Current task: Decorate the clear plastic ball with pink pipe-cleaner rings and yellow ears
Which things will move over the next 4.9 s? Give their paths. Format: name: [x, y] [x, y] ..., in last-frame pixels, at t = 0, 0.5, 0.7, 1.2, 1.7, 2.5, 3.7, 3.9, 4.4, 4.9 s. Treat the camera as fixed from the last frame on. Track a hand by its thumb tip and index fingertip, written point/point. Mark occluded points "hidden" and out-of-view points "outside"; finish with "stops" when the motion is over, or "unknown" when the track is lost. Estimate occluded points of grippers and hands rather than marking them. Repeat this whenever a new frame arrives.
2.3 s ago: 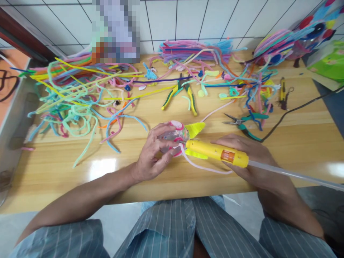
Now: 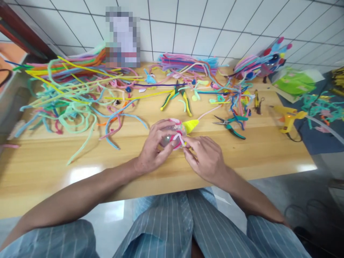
left hand: [176, 142]/[178, 134] [175, 143]/[178, 134] [175, 142]/[178, 134] [173, 142]/[178, 135] [175, 145]/[179, 134] [174, 143]/[178, 133] [172, 136]/[175, 125] stops
right hand: [186, 146]/[180, 140] [187, 147]/[176, 139] [187, 147]/[176, 139] [187, 147]/[175, 138] [187, 147]/[177, 139] [186, 146]/[178, 139] [184, 149]/[174, 142] stops

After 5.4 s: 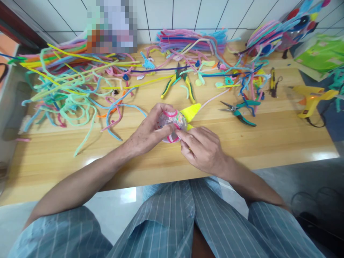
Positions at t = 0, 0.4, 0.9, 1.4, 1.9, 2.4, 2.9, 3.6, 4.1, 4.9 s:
left hand: [177, 125]/[173, 115] [174, 125]/[172, 114] [173, 126]/[170, 114] [174, 125]/[167, 115] stops

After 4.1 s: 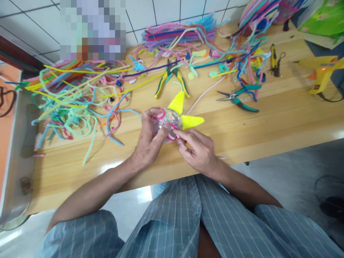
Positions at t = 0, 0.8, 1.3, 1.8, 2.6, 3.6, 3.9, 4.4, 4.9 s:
right hand: [181, 139]/[171, 132] [182, 138]/[173, 133] [184, 139]/[172, 132] [183, 138]/[173, 133] [184, 138]/[172, 131] [185, 136]/[173, 130] stops

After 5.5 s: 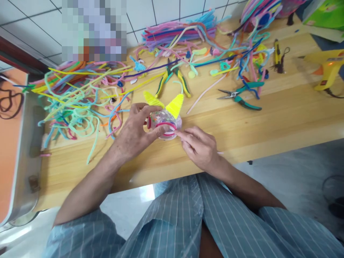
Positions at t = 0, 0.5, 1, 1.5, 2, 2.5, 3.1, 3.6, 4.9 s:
clear plastic ball with yellow ears: [167, 125] [166, 124] [167, 124] [166, 125] [165, 125] [164, 124] [165, 122] [163, 122] [160, 121]
pale pink pipe cleaner: [220, 153] [219, 153] [219, 153] hidden hidden hidden [177, 128] [178, 125] [177, 120]
left hand: [169, 127]/[162, 110] [162, 118]/[163, 109] [164, 122]/[162, 111] [164, 126]/[163, 114] [168, 128]/[163, 119] [166, 125]/[168, 119] [169, 133]/[173, 125] [165, 133]/[165, 122] [169, 137]/[163, 123]
right hand: [186, 136]/[173, 133] [185, 136]/[173, 130] [185, 136]/[173, 131] [187, 134]/[173, 130] [186, 134]/[172, 131] [183, 133]/[170, 130] [182, 131]/[171, 129] [183, 128]/[173, 126] [180, 126]/[170, 118]

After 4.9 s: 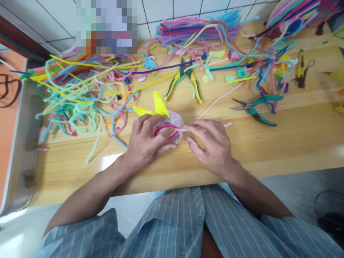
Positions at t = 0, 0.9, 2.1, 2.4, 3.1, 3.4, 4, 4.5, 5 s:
pale pink pipe cleaner: [187, 130] [214, 131] [205, 122] [202, 119] [201, 119] [205, 119] [220, 129] [195, 53] [231, 91]
teal-handled needle-nose pliers: [252, 107] [252, 107] [251, 109] [251, 108] [236, 132] [227, 147] [203, 135] [191, 130] [190, 132]
left hand: [175, 146]/[171, 131] [170, 141]/[171, 126] [168, 138]/[167, 122] [168, 136]/[164, 120] [170, 138]/[164, 122] [173, 140]/[166, 124] [176, 142]/[171, 128] stops
right hand: [189, 136]/[180, 128] [310, 121]/[312, 116] [243, 114]/[248, 96] [249, 116]/[259, 93] unknown

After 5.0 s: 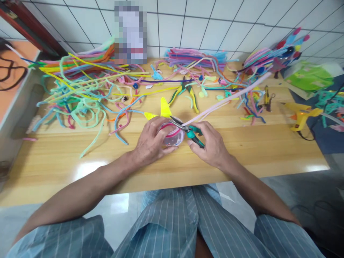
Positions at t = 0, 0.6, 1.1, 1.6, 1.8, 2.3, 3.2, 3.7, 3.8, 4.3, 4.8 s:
pale pink pipe cleaner: [225, 102] [228, 104] [225, 98] [219, 91] [226, 89] [221, 101] [238, 119] stops
teal-handled needle-nose pliers: [190, 133] [189, 133] [189, 133] [190, 134] [192, 134] [194, 134] [219, 123] [210, 123] [211, 118] stops
left hand: [176, 144]/[175, 127] [178, 145]/[179, 127] [178, 146]/[179, 129] [179, 146]/[180, 129] [179, 147]/[181, 128] [179, 144]/[182, 129] [176, 143]/[181, 130] [176, 143]/[179, 131] [176, 144]/[179, 130] [178, 149]/[180, 130] [169, 139]/[174, 135]
right hand: [190, 140]/[188, 127] [189, 140]/[187, 130] [189, 140]/[189, 128] [190, 140]/[190, 132] [190, 141]/[191, 135] [192, 142]/[193, 136] [215, 129]/[217, 126] [203, 130]/[201, 119] [195, 136]/[190, 126] [184, 131]/[182, 134] [186, 132]/[185, 137]

